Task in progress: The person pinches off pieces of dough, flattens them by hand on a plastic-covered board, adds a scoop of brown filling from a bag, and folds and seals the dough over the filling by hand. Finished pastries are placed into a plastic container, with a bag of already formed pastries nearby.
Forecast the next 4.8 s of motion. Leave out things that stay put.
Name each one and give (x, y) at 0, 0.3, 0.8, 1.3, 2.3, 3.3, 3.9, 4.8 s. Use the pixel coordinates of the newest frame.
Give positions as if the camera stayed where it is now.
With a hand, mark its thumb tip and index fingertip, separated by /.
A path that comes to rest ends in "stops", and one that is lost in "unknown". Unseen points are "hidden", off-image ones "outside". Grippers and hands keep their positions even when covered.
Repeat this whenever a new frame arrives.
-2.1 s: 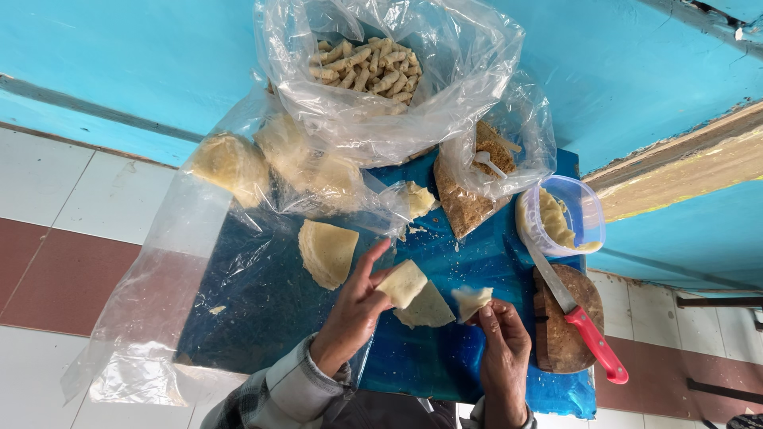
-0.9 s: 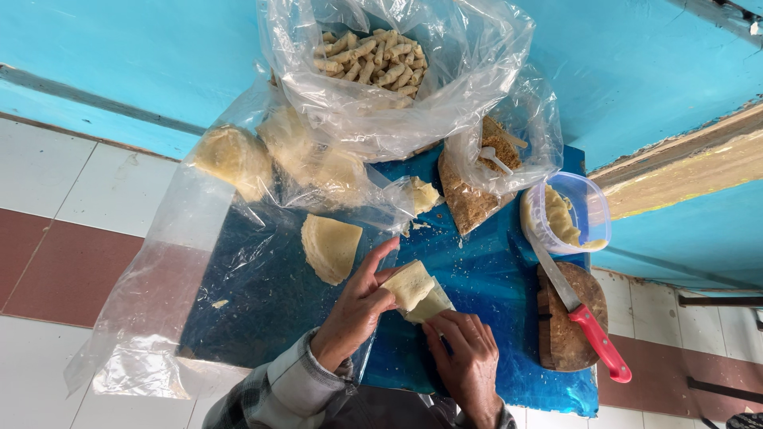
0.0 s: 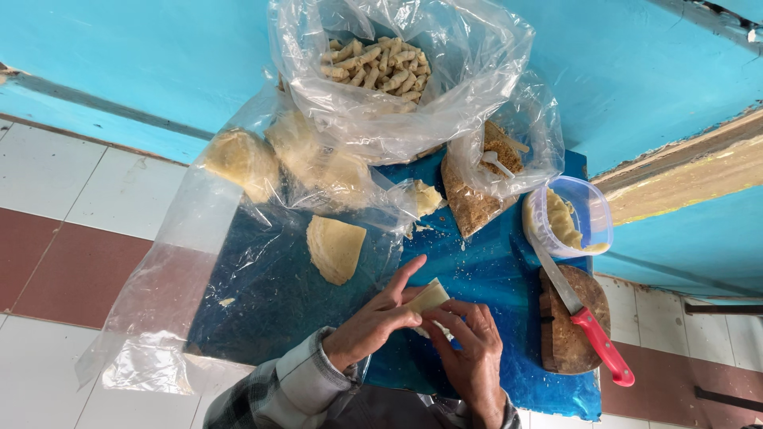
thin pale dough wrapper: (427, 298) (429, 300) (417, 301) (410, 291) (437, 350) (435, 341) stops
thin pale dough wrapper: hidden (431, 311) (464, 311) (430, 319) stops
left hand: (414, 318)/(423, 258) (410, 329)/(428, 263) (404, 296)/(411, 253) (398, 284)/(402, 246) (421, 357)/(410, 353) (417, 345)/(421, 314) (417, 338)/(421, 313) (419, 352)/(423, 330)
right hand: (426, 325)/(431, 309) (433, 325)/(437, 311) (486, 312)/(480, 305) (428, 343)/(430, 328) (440, 346)/(447, 334) (535, 240)/(555, 220) (533, 238)/(550, 224) (474, 297)/(438, 272)

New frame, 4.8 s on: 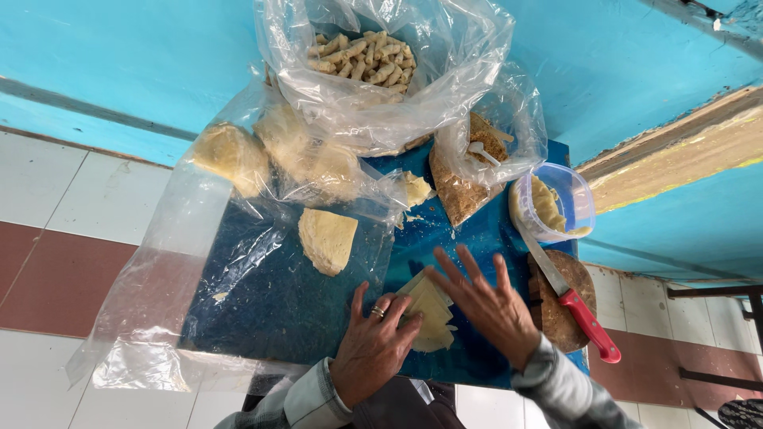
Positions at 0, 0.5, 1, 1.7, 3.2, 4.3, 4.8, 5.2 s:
small white plastic spoon: (483, 153) (483, 153) (483, 153) (483, 153) (483, 153) (492, 155) (493, 144) (514, 160)
left hand: (413, 341)/(417, 319) (412, 340)/(415, 322) (412, 339)/(414, 323) (410, 337)/(413, 324) (373, 289)/(376, 279) (390, 333)/(392, 320) stops
right hand: (465, 285)/(430, 262) (457, 333)/(427, 311) (474, 290)/(425, 278) (526, 234)/(544, 209) (525, 126)/(519, 120) (501, 156)/(495, 152) (501, 137)/(500, 140) (531, 157)/(521, 161)

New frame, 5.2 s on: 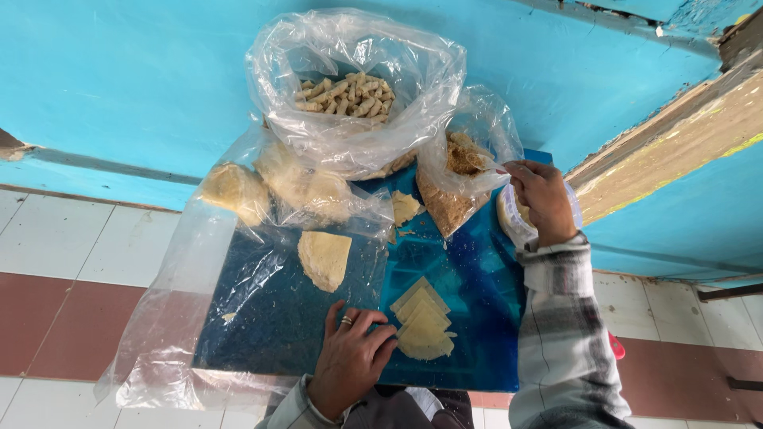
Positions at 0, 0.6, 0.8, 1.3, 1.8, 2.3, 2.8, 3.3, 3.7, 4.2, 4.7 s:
small white plastic spoon: (495, 170) (440, 336) (437, 339) (434, 342) (442, 348) (446, 346) (481, 289) (480, 155) (482, 168) stops
left hand: (394, 343)/(391, 337) (401, 351)/(394, 344) (399, 349)/(393, 346) (402, 351)/(396, 349) (401, 352)/(395, 349) (403, 353)/(398, 350) (405, 353)/(401, 350) (406, 350)/(404, 347) (413, 356)/(414, 342) (415, 361)/(417, 346) (414, 342)/(414, 336)
right hand: (513, 167)/(505, 172) (461, 336)/(458, 332) (459, 341)/(455, 333) (458, 353)/(452, 341) (471, 362)/(465, 352) (475, 359)/(468, 346) (513, 308)/(509, 306) (475, 167)/(475, 155) (453, 346)/(462, 339) (439, 355)/(440, 344) (430, 348)/(429, 337)

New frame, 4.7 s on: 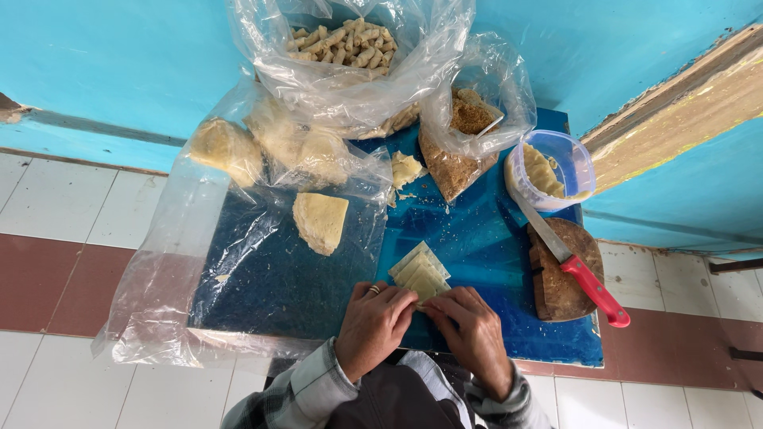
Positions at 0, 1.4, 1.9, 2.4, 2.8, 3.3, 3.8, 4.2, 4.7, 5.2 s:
thin pale dough wrapper: (422, 297) (422, 289) (421, 286) (421, 281) (421, 278) (417, 270) (425, 263) (378, 102) hidden hidden
left hand: (413, 307)/(413, 301) (416, 292)/(411, 288) (416, 290)/(410, 284) (412, 287)/(411, 281) (413, 295)/(418, 280) (409, 288)/(410, 260) (419, 280)/(422, 255) (360, 119)/(349, 108) (385, 165)/(385, 150) (411, 300)/(412, 293)
right hand: (430, 313)/(428, 302) (429, 300)/(427, 292) (427, 300)/(427, 288) (432, 290)/(428, 283) (433, 291)/(427, 278) (426, 284)/(425, 262) (439, 271)/(442, 252) (459, 266)/(458, 253) (540, 235)/(543, 224) (502, 181)/(497, 166)

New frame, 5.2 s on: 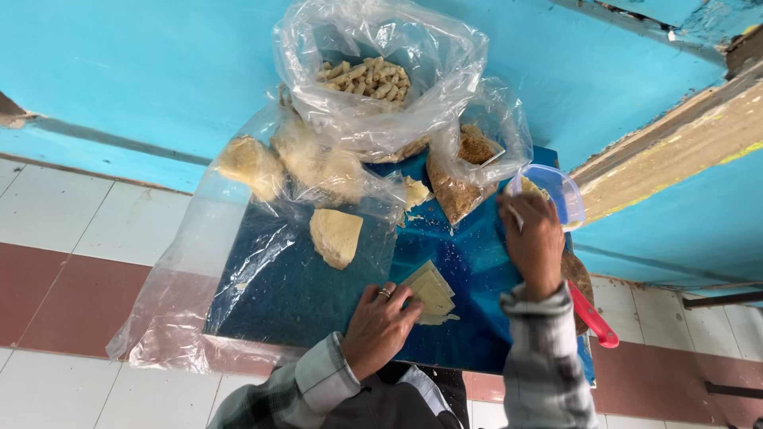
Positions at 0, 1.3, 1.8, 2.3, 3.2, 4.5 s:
small white plastic spoon: (491, 158) (491, 158) (491, 158) (491, 150) (485, 165) (442, 295)
left hand: (415, 317)/(416, 310) (411, 318)/(414, 301) (414, 325)/(415, 302) (413, 326)/(413, 307) (410, 323)/(400, 314) (417, 319)/(414, 282)
right hand: (503, 207)/(499, 194) (543, 215)/(526, 208) (464, 302)/(439, 284) (494, 153)/(496, 147) (487, 154)/(487, 158) (458, 293)/(456, 288)

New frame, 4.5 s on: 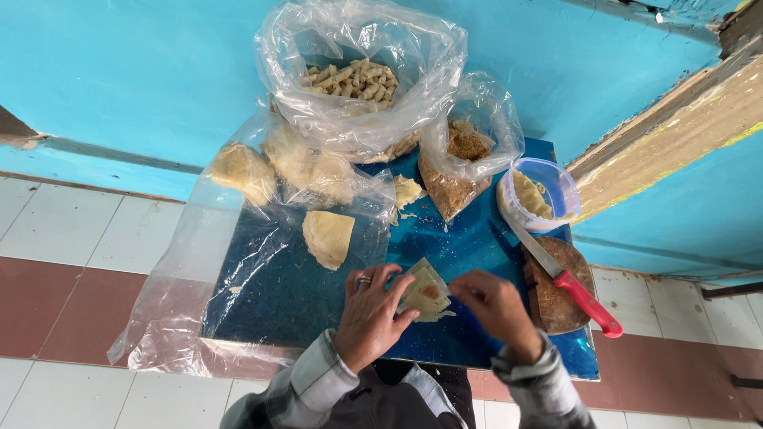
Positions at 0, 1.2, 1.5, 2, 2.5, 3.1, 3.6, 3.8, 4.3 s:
small white plastic spoon: (439, 292) (433, 309) (435, 308) (443, 298) (444, 291) (487, 143) hidden hidden hidden
left hand: (414, 317)/(410, 280) (420, 319)/(420, 276) (418, 319)/(416, 276) (427, 325)/(426, 279) (431, 321)/(429, 277) (393, 322)/(389, 302) (402, 317)/(397, 314) (405, 315)/(402, 312) (415, 319)/(417, 309)
right hand: (456, 290)/(453, 285) (451, 309)/(445, 299) (446, 307)/(444, 298) (453, 296)/(451, 291) (458, 291)/(457, 287) (496, 134)/(495, 136) (448, 312)/(453, 302) (445, 306)/(448, 300) (449, 312)/(450, 301)

